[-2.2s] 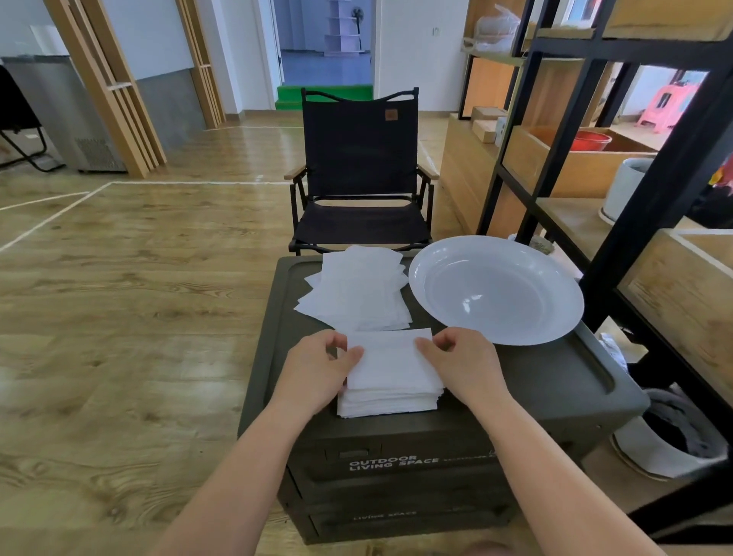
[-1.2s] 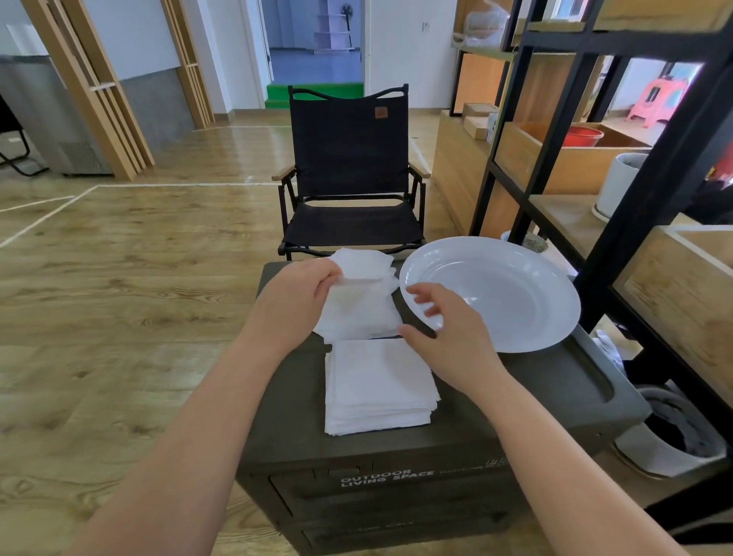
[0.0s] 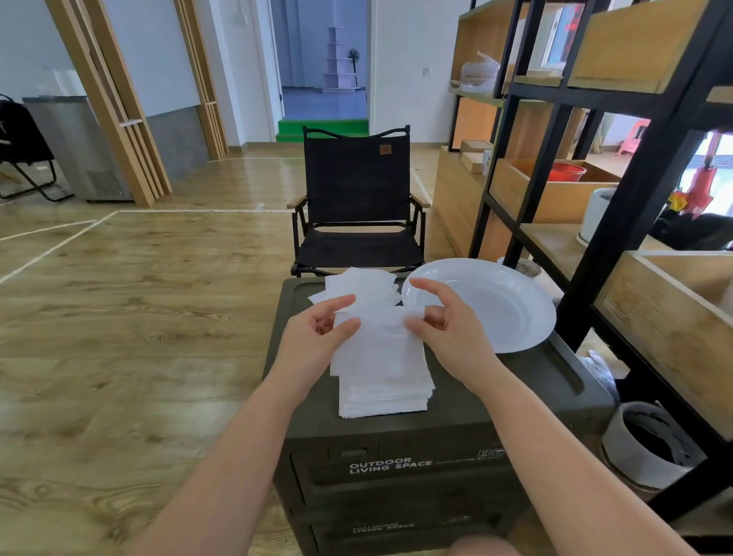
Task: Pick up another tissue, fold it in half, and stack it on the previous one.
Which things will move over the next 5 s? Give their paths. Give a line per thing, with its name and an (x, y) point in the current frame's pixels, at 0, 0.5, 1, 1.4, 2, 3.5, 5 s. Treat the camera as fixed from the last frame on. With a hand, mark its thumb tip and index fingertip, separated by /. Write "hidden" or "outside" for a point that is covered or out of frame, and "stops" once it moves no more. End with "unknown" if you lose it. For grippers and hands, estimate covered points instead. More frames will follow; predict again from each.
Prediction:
white paper tissue: (379, 342) (383, 343) (382, 339) (386, 365) (379, 366) (379, 366) hidden
white paper tissue: hidden hidden hidden (363, 300) (363, 300) (365, 290) (377, 315)
left hand: (358, 318)/(355, 295) (355, 318)/(353, 310) (355, 310)/(357, 318) (357, 340)/(345, 336) (343, 312)/(339, 305) (368, 310)/(361, 321) (356, 313)/(338, 274)
right hand: (403, 316)/(408, 282) (406, 317)/(404, 309) (410, 310)/(403, 312) (409, 335)/(415, 343) (410, 338)/(417, 323) (403, 337)/(408, 315) (394, 308)/(418, 272)

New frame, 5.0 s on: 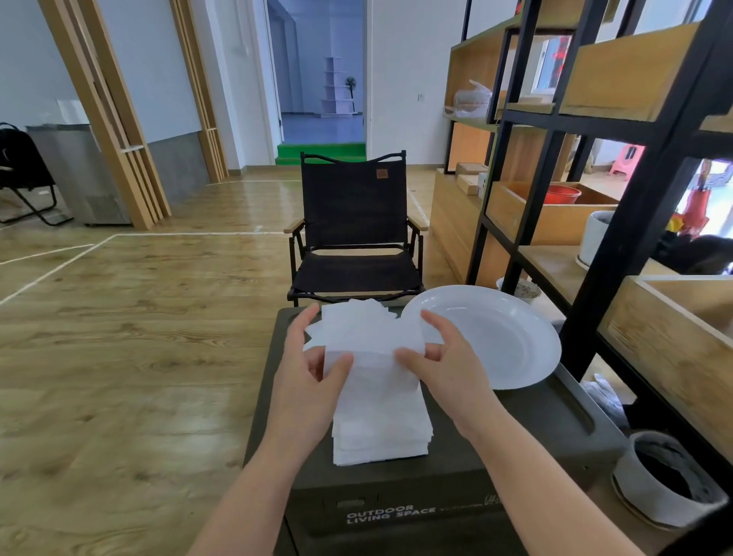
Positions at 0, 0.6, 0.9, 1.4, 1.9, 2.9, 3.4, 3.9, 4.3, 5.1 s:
white paper tissue: (373, 358) (379, 383) (379, 376) (375, 403) (378, 410) (378, 410) (378, 410) (378, 410) hidden hidden
white paper tissue: hidden hidden hidden (358, 336) (358, 336) (358, 334) (358, 321) (364, 370) (383, 384) (376, 403)
left hand: (351, 353)/(333, 311) (360, 359)/(361, 356) (350, 359)/(354, 369) (344, 392)/(338, 415) (328, 352)/(325, 346) (329, 312)/(329, 313) (323, 311)/(330, 309) (339, 364)/(322, 316) (355, 372)/(357, 360) (345, 392)/(337, 419)
right hand: (391, 346)/(416, 306) (394, 354)/(397, 353) (399, 354)/(401, 337) (397, 379)/(411, 354) (398, 386)/(408, 360) (405, 355)/(413, 337) (384, 291)/(374, 312) (374, 345)/(376, 353) (400, 367)/(409, 372) (400, 390)/(416, 410)

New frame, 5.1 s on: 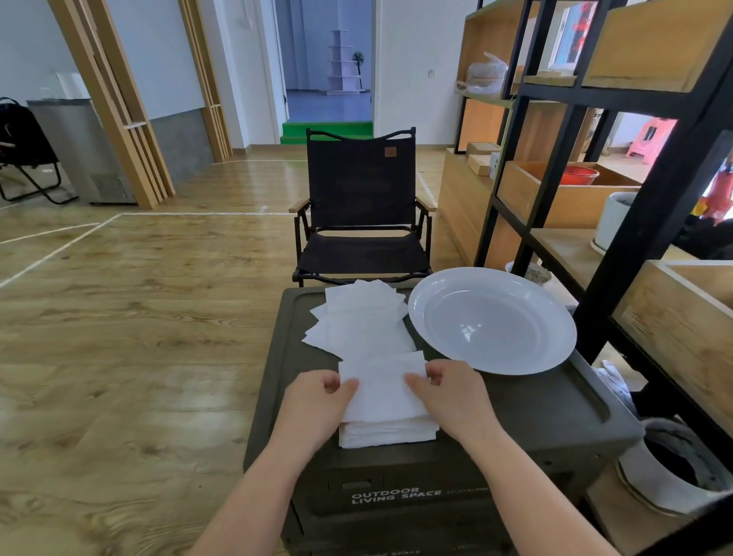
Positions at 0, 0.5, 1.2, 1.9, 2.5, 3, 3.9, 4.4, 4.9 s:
white paper tissue: (364, 318) (364, 318) (369, 319) (376, 317) (363, 347) (385, 372) (385, 392) stops
left hand: (351, 374)/(342, 402) (351, 369)/(332, 402) (343, 311)/(331, 315) (349, 284)/(350, 284) (358, 327)/(357, 315) (358, 357)/(359, 375) (351, 350)/(347, 338) (359, 322)/(363, 322) (369, 261)/(370, 279)
right hand: (408, 373)/(425, 394) (433, 371)/(436, 397) (424, 364)/(424, 359) (428, 355)/(432, 336) (375, 336)/(374, 338) (416, 350)/(429, 376) (414, 367)/(428, 383) (420, 346)/(430, 356) (381, 336)/(387, 302)

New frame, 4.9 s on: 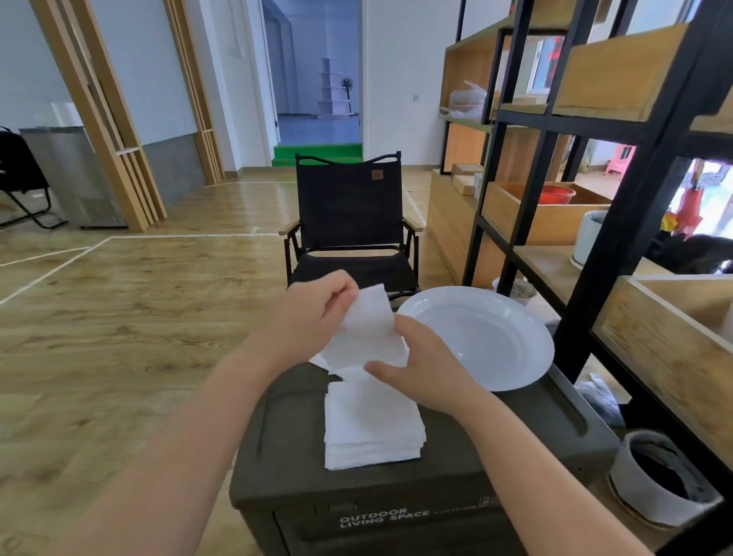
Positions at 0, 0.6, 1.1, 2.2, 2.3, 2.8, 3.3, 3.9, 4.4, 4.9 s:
white paper tissue: (365, 331) (380, 380) (371, 397) (371, 408) (368, 410) (368, 410) (368, 410) hidden hidden hidden
white paper tissue: hidden hidden hidden (361, 339) (361, 339) (363, 338) (364, 341) (363, 377) (367, 377) (365, 396)
left hand: (349, 286)/(350, 303) (343, 355)/(337, 332) (356, 374)/(353, 368) (335, 382)/(338, 372) (345, 385)/(351, 375) (352, 367)/(353, 367) (347, 326)/(346, 331) (322, 308)/(359, 332) (352, 354)/(351, 341) (350, 370)/(347, 356)
right hand: (363, 357)/(369, 324) (392, 337)/(386, 339) (378, 375)/(384, 342) (406, 390)/(410, 368) (402, 395)/(395, 380) (397, 403)/(384, 397) (390, 370)/(394, 341) (373, 336)/(369, 340) (390, 342)/(404, 328) (390, 359)/(388, 359)

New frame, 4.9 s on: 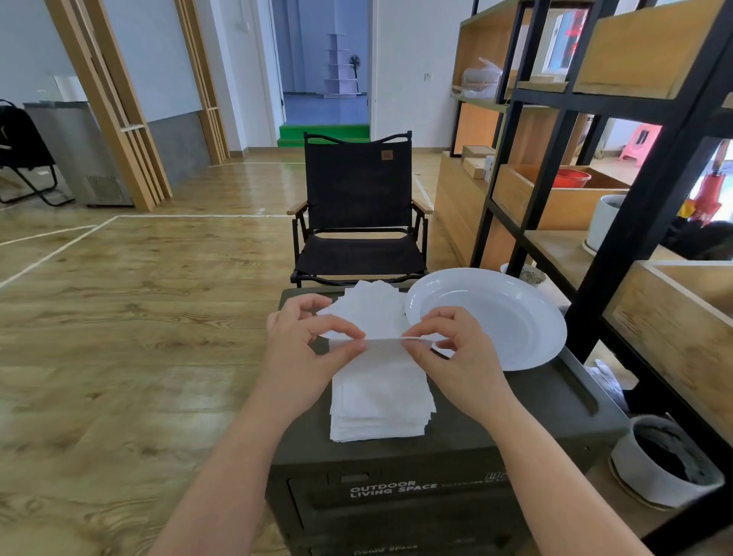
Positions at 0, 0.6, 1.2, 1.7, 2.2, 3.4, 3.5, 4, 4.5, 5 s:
white paper tissue: (381, 370) (385, 374) (377, 385) (377, 385) (377, 385) hidden hidden hidden hidden hidden
white paper tissue: hidden (373, 318) (373, 318) (373, 318) (375, 317) (376, 347) (379, 349) (383, 359) (379, 357) (376, 385)
left hand: (366, 345)/(364, 331) (352, 362)/(346, 393) (340, 366)/(322, 352) (331, 349)/(321, 336) (354, 329)/(338, 326) (347, 324)/(329, 257) (340, 323)/(309, 249) (364, 334)/(370, 328) (357, 324)/(363, 326) (339, 364)/(343, 388)
right hand: (406, 336)/(404, 336) (411, 347)/(425, 321) (410, 362)/(411, 341) (409, 366)/(417, 341) (420, 359)/(412, 351) (391, 326)/(390, 306) (400, 321)/(395, 306) (408, 330)/(397, 334) (401, 331)/(393, 335) (403, 365)/(411, 385)

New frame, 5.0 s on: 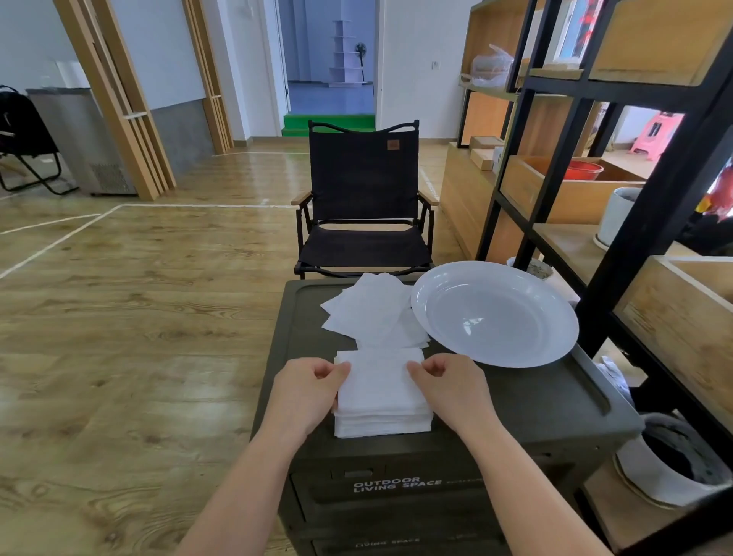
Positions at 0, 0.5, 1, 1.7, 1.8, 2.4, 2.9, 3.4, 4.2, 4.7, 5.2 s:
white paper tissue: (368, 307) (368, 307) (376, 305) (370, 331) (382, 351) (381, 375) (383, 364) (376, 382) (382, 385) (382, 385) hidden
white paper tissue: hidden hidden hidden hidden hidden (370, 304) (370, 304) (370, 304) (379, 295) (390, 309) (396, 374)
left hand: (344, 358)/(348, 382) (343, 351)/(333, 351) (352, 312)/(351, 317) (334, 257)/(373, 283) (331, 276)/(367, 295) (368, 350)/(366, 344) (348, 356)/(334, 389) (342, 381)/(322, 414) (359, 306)/(358, 314) (395, 325)/(391, 326) (358, 324)/(364, 312)
right hand: (409, 360)/(417, 381) (408, 376)/(420, 375) (429, 355)/(445, 365) (395, 307)/(385, 316) (404, 310)/(394, 317) (397, 354)/(398, 348) (409, 333)/(411, 317) (395, 359)/(405, 335) (432, 347)/(442, 344) (409, 289)/(385, 304) (402, 342)/(397, 326)

